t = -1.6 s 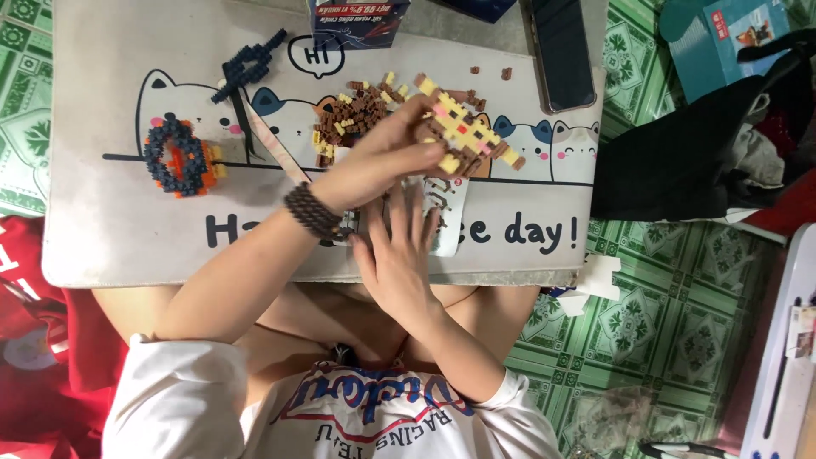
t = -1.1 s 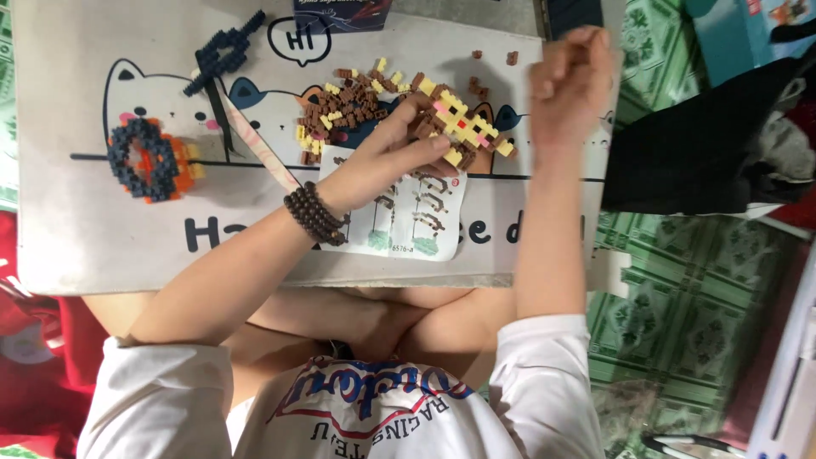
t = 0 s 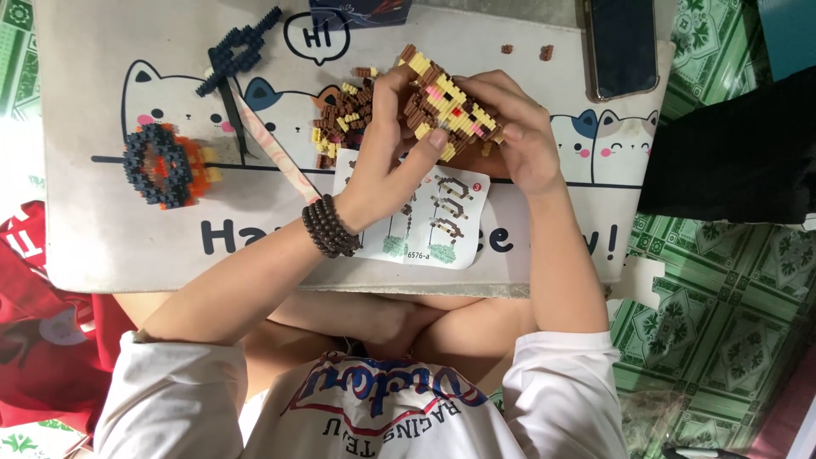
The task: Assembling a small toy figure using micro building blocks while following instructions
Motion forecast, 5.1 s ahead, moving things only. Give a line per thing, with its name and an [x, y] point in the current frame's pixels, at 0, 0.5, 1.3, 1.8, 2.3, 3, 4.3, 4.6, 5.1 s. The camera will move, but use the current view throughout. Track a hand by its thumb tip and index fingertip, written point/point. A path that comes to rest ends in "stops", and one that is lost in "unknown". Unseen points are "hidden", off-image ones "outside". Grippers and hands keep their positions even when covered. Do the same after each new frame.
brown and yellow micro-block figure head: [446, 106] [444, 104] [434, 110] [417, 99] [419, 100] [426, 105] [420, 96] stops
left hand: [441, 130]/[423, 77] [436, 128]/[418, 74] [448, 139]/[424, 98] [432, 121]/[413, 92] [433, 122]/[415, 76] [436, 129]/[418, 101] [416, 108]/[398, 61] [426, 109]/[402, 67] [425, 108]/[405, 54]
right hand: [508, 124]/[462, 83] [503, 127]/[460, 81] [473, 129]/[455, 89] [454, 127]/[433, 100] [451, 130]/[431, 104] [451, 129]/[443, 89] [446, 142]/[450, 86] [446, 135]/[446, 84] [451, 137]/[448, 86]

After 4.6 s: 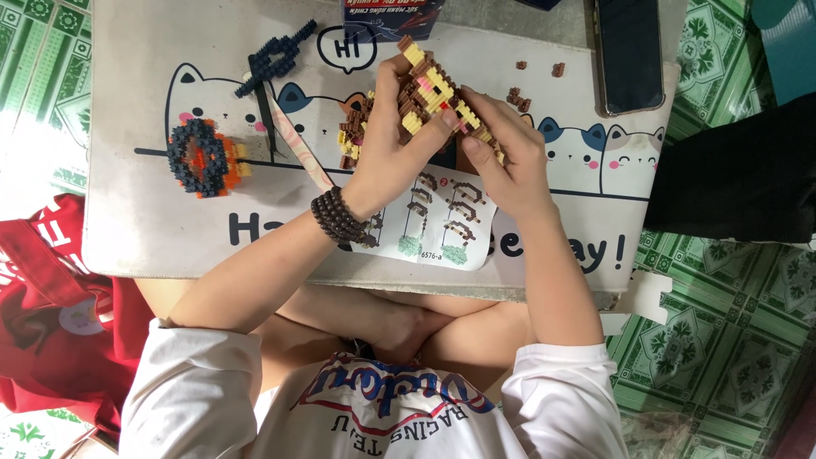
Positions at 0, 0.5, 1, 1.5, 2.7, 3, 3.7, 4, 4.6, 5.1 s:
brown and yellow micro-block figure head: [440, 97] [441, 96] [445, 96] [448, 99] [477, 144] [478, 144] [473, 140] [471, 138] [468, 134] [455, 140]
left hand: [449, 111]/[428, 73] [449, 110]/[432, 62] [454, 115]/[435, 55] [433, 95]/[440, 64] [478, 159]/[480, 117] [475, 155]/[477, 125] [467, 146]/[482, 121] [467, 144]/[479, 120] [461, 137]/[465, 100] [453, 153]/[456, 108]
right hand: [465, 137]/[467, 91] [471, 138]/[468, 92] [483, 135]/[476, 91] [474, 136]/[474, 91] [488, 154]/[491, 101] [483, 149]/[480, 110] [483, 144]/[490, 109] [485, 138]/[490, 102] [454, 167]/[472, 90] [450, 162]/[454, 108]

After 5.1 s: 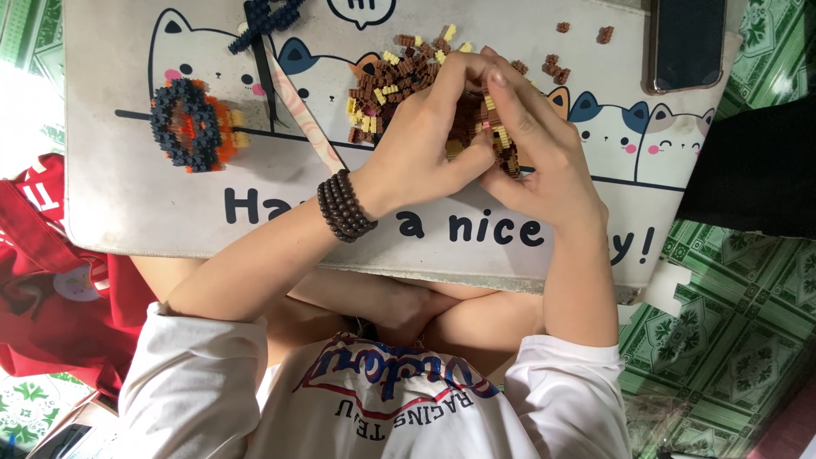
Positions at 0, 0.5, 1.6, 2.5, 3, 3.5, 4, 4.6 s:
brown and yellow micro-block figure head: [485, 119] [484, 116] [482, 101] [539, 75] [568, 68] [554, 68] [548, 62] [548, 87]
left hand: [481, 134]/[490, 80] [477, 140]/[493, 86] [455, 94]/[462, 36] [489, 92]/[501, 46] [503, 113]/[524, 64] [499, 118]/[509, 67] [512, 148]/[513, 77] [513, 161]/[515, 110]
right hand: [475, 143]/[489, 81] [478, 140]/[491, 85] [473, 139]/[510, 63] [554, 91]/[567, 47] [541, 96]/[578, 29] [531, 93]/[559, 28] [508, 116]/[607, 25] [516, 152]/[587, 64]

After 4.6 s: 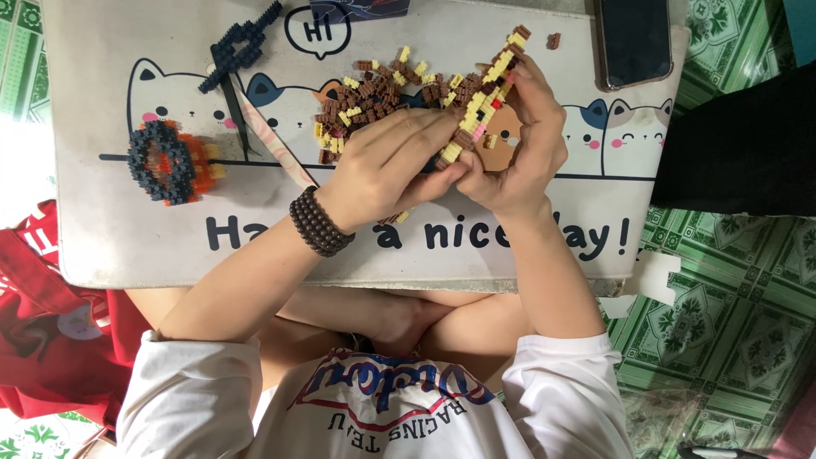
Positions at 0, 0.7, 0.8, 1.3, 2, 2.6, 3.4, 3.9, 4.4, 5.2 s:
brown and yellow micro-block figure head: [485, 99] [465, 85] [464, 83] [565, 45] [528, 91] [511, 117] [499, 97] [495, 102] [483, 102] [485, 103]
rounded brown micro-block body piece: [393, 214] [393, 214] [393, 214] [393, 214] [275, 43] stops
left hand: [463, 170]/[458, 123] [431, 103]/[431, 73] [429, 99]/[427, 76] [443, 151]/[438, 90] [267, 51]/[243, 17] [334, 64]/[332, 54] [431, 132]/[443, 114] [441, 138]/[463, 112] [445, 137]/[456, 111] [460, 150]/[461, 120]
right hand: [464, 161]/[519, 76] [504, 100]/[527, 64] [501, 111]/[516, 60] [609, 68]/[601, 46] [556, 108]/[574, 84] [538, 133]/[551, 109] [452, 133]/[525, 38] [457, 133]/[499, 54] [455, 136]/[479, 60] [458, 152]/[462, 75]

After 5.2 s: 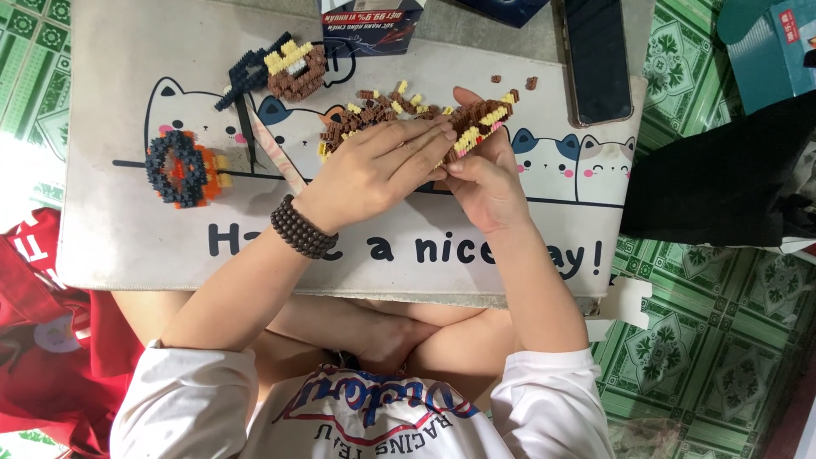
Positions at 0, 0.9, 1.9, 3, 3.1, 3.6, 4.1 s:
brown and yellow micro-block figure head: [474, 125] [478, 120] [477, 127] [431, 129] [432, 124] [432, 119] [441, 118]
left hand: [453, 163]/[454, 136] [433, 147]/[440, 121] [425, 140]/[438, 119] [430, 150]/[440, 100] [426, 143]/[434, 102] [428, 143]/[435, 88] [430, 154]/[432, 99]
right hand: [450, 167]/[454, 103] [463, 141]/[472, 82] [465, 144]/[479, 91] [436, 155]/[444, 121] [435, 153]/[446, 124] [426, 155]/[455, 108] [442, 150]/[472, 93]

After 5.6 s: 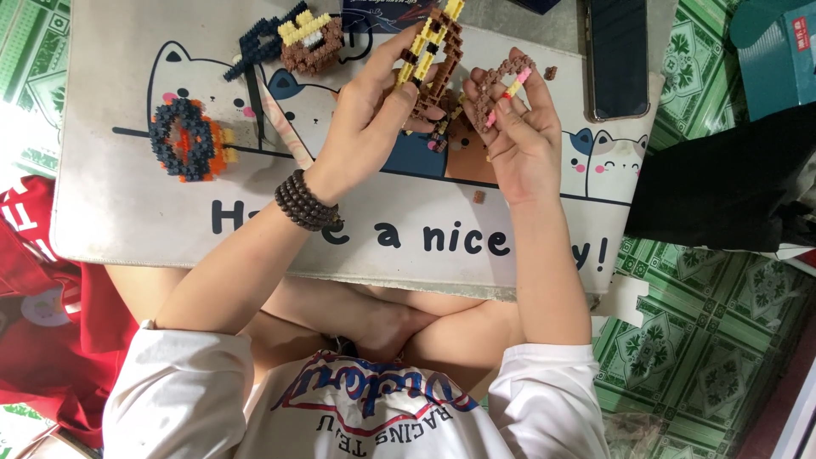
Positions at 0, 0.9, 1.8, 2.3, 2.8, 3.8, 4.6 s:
brown and yellow micro-block figure head: [430, 57] [436, 65] [447, 62] [447, 64] [439, 55] [431, 85] [356, 34]
brown micro-block layer with pink cheeks: [500, 92] [525, 98] stops
left hand: [411, 85]/[419, 28] [423, 88]/[425, 42] [423, 85]/[430, 37] [421, 85]/[430, 38] [413, 78]/[417, 34] [381, 79]/[404, 47] [308, 25]/outside
right hand: [500, 108]/[520, 64] [526, 103]/[522, 75] [439, 127]/[435, 122] [455, 116]/[455, 110] [455, 118]/[449, 109] [433, 138]/[424, 142] [369, 174]/[373, 103]

